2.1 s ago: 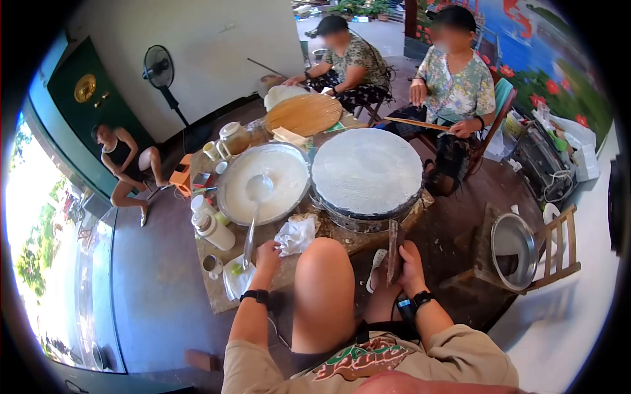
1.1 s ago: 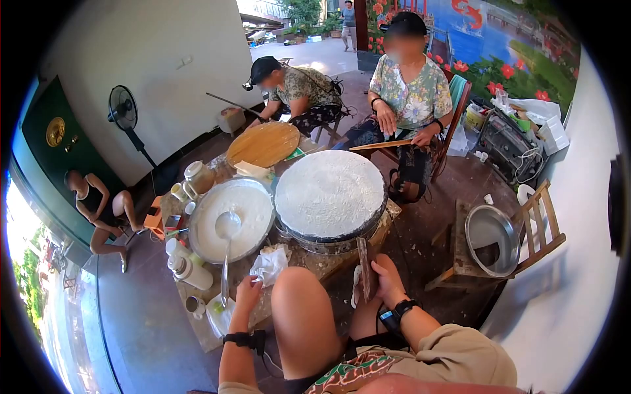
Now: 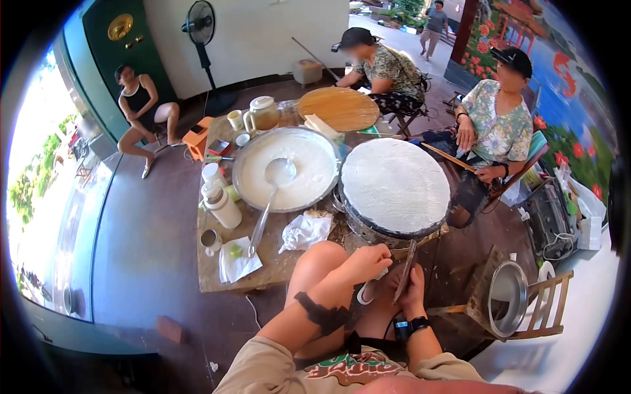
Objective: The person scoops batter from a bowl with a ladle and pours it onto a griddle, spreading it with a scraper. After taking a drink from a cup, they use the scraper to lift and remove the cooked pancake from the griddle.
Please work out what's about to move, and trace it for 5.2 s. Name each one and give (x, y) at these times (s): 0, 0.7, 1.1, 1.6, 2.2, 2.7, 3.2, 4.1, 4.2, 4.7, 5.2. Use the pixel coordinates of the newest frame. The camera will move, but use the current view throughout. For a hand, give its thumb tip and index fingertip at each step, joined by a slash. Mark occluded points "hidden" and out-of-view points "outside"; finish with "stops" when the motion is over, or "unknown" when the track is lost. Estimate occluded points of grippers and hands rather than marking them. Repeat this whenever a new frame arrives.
left hand: (390, 262)/(387, 255) (388, 277)/(385, 269) stops

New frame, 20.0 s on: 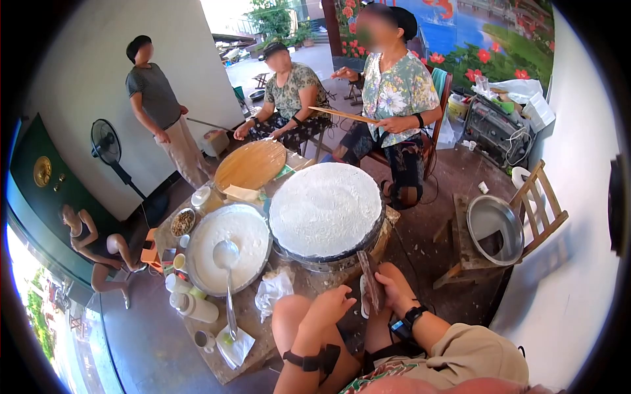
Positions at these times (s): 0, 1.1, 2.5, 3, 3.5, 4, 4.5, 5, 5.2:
left hand: (352, 300)/(349, 291) (352, 300)/(347, 291) (352, 300)/(348, 290) (354, 301)/(349, 292) (353, 300)/(349, 291) (353, 299)/(349, 288) (240, 335)/(235, 327) (204, 347)/(208, 348) (203, 347)/(209, 349)

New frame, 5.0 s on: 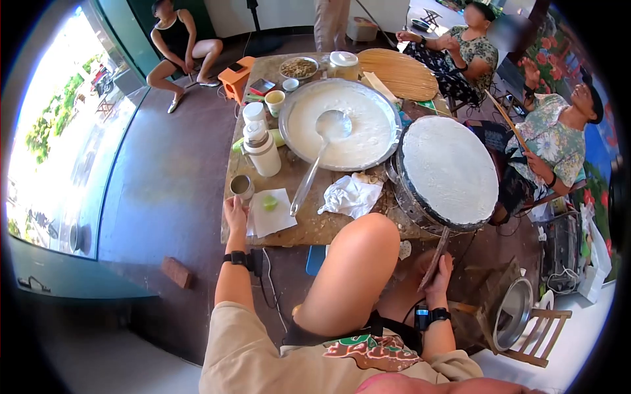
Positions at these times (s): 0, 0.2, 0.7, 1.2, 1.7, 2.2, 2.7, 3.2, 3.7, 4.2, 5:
white metal mug: (242, 187) (241, 187) (232, 181) (252, 242) (312, 284) (353, 309) (410, 338) (475, 363) outside outside outside
left hand: (236, 195)/(239, 199) (235, 194)/(240, 200) (215, 190)/(221, 200) (202, 232)/(216, 244) (250, 257)/(257, 231) unknown

